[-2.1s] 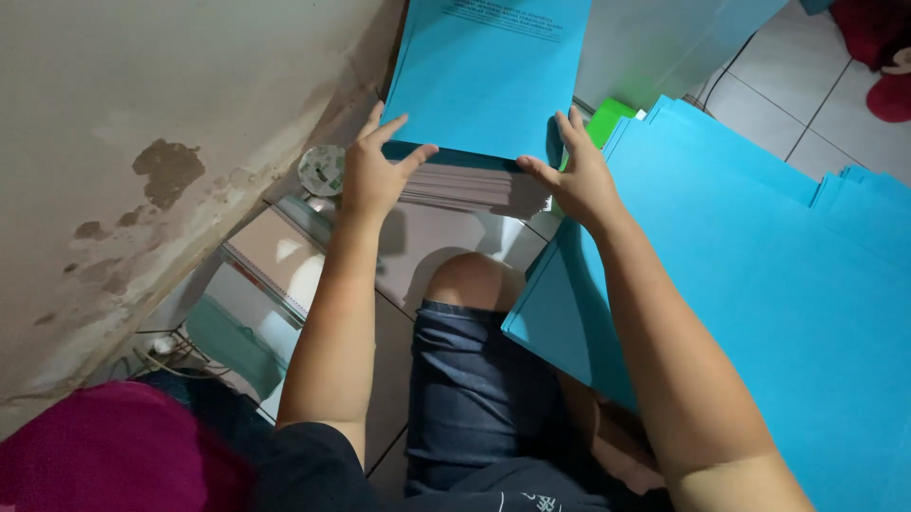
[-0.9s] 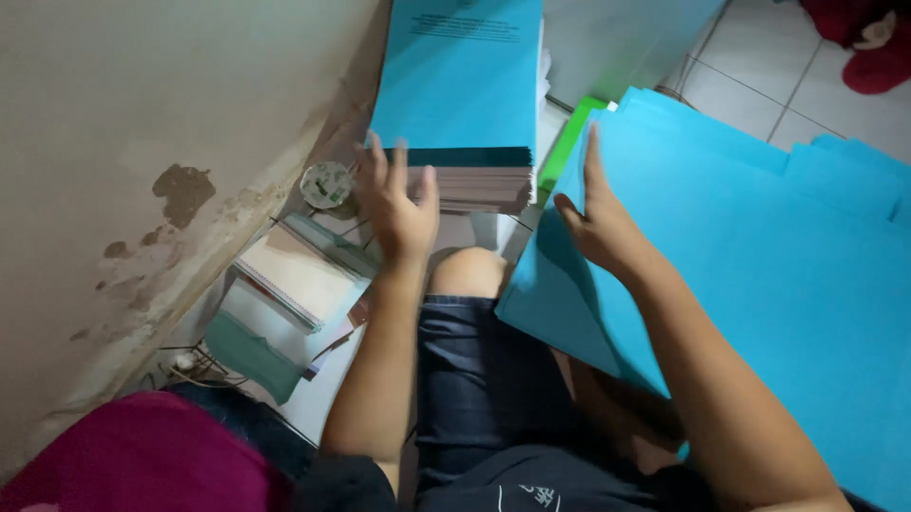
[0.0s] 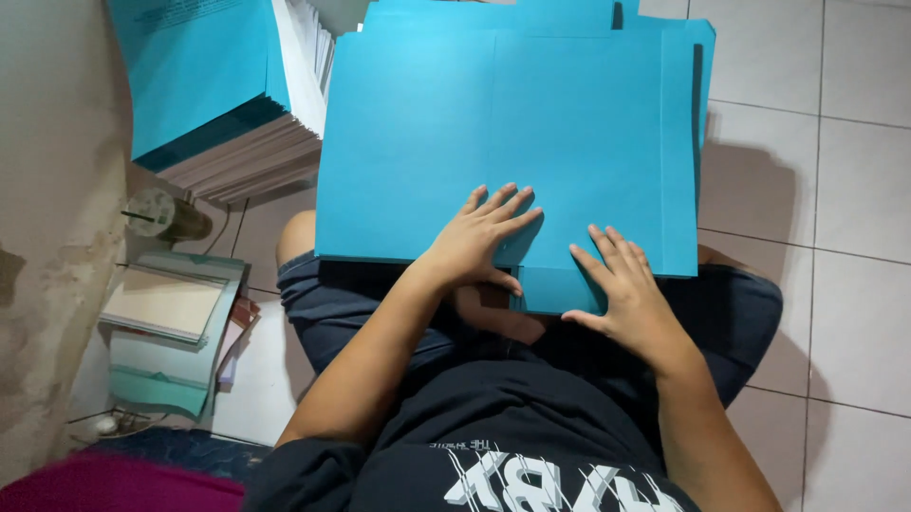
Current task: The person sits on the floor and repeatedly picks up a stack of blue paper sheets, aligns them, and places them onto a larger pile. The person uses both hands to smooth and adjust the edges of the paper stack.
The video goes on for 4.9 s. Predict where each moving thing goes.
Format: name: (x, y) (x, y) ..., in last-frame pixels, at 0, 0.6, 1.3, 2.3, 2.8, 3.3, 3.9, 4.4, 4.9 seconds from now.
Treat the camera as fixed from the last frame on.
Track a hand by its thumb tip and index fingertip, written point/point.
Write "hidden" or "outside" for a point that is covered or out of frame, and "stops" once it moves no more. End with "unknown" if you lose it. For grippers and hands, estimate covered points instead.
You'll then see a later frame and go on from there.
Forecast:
blue folder sheet with flaps: (510, 151) (510, 151) (497, 148) (497, 147) (504, 147) (504, 150) (502, 149) (502, 145) (452, 133)
left hand: (518, 298)/(541, 211) (516, 297)/(539, 213) (522, 298)/(537, 220) (523, 302)/(535, 222) (531, 256)/(541, 221) (521, 245)/(543, 225) (539, 280)/(541, 224) (520, 251)/(549, 230) (520, 276)/(560, 231)
right hand: (567, 322)/(570, 249) (564, 319)/(563, 253) (564, 308)/(568, 285) (566, 292)/(561, 286) (562, 243)/(591, 202) (575, 230)/(615, 192) (555, 229)/(581, 186) (706, 250)/(741, 221) (570, 272)/(580, 222)

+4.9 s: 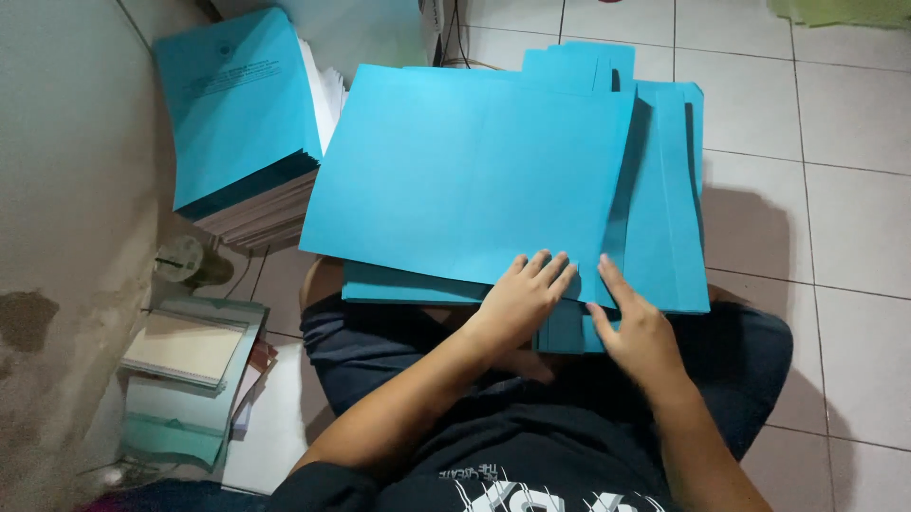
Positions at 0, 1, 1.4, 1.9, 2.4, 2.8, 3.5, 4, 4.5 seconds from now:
blue folder sheet with flaps: (477, 182) (468, 178) (470, 177) (467, 177) (469, 179) (474, 175) (569, 278) (530, 194) (530, 198)
left hand: (546, 312)/(583, 268) (558, 328)/(592, 279) (541, 362)/(589, 276) (551, 313)/(589, 276) (541, 345)/(587, 275) (545, 352)/(605, 255) (469, 367)/(514, 363) (437, 201)/(427, 167) (530, 262)/(505, 218)
right hand: (593, 308)/(600, 260) (603, 247)/(616, 206) (606, 127)/(621, 94) (602, 274)/(613, 233) (604, 139)/(621, 107) (597, 193)/(611, 154) (735, 253)/(725, 234) (635, 193)/(658, 166) (620, 196)/(638, 166)

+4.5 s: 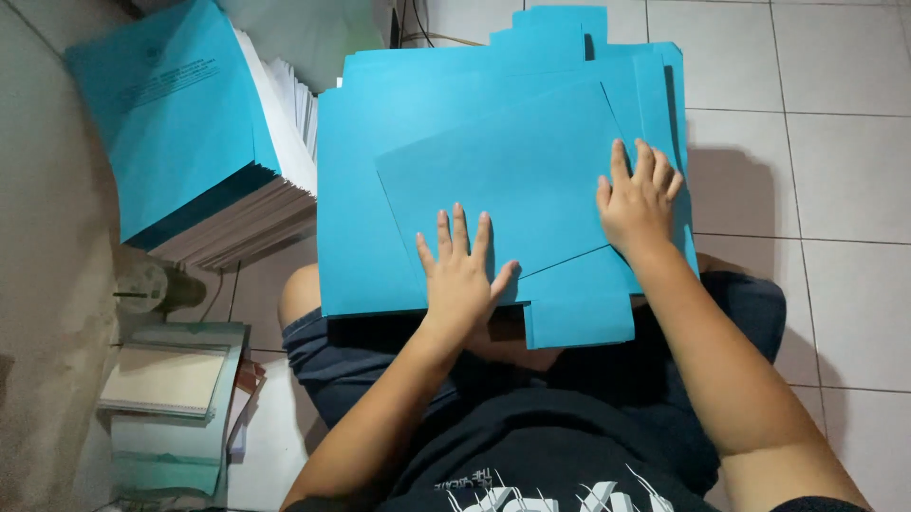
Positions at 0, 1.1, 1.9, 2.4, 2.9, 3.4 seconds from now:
left hand: (516, 263)/(485, 217) (473, 181)/(437, 140) (476, 185)/(448, 147) (516, 224)/(473, 177) (457, 179)/(428, 145) (447, 178)/(414, 146)
right hand: (604, 180)/(620, 146) (568, 151)/(590, 104) (519, 151)/(520, 111) (592, 195)/(619, 151) (558, 176)/(594, 135) (542, 145)/(565, 106)

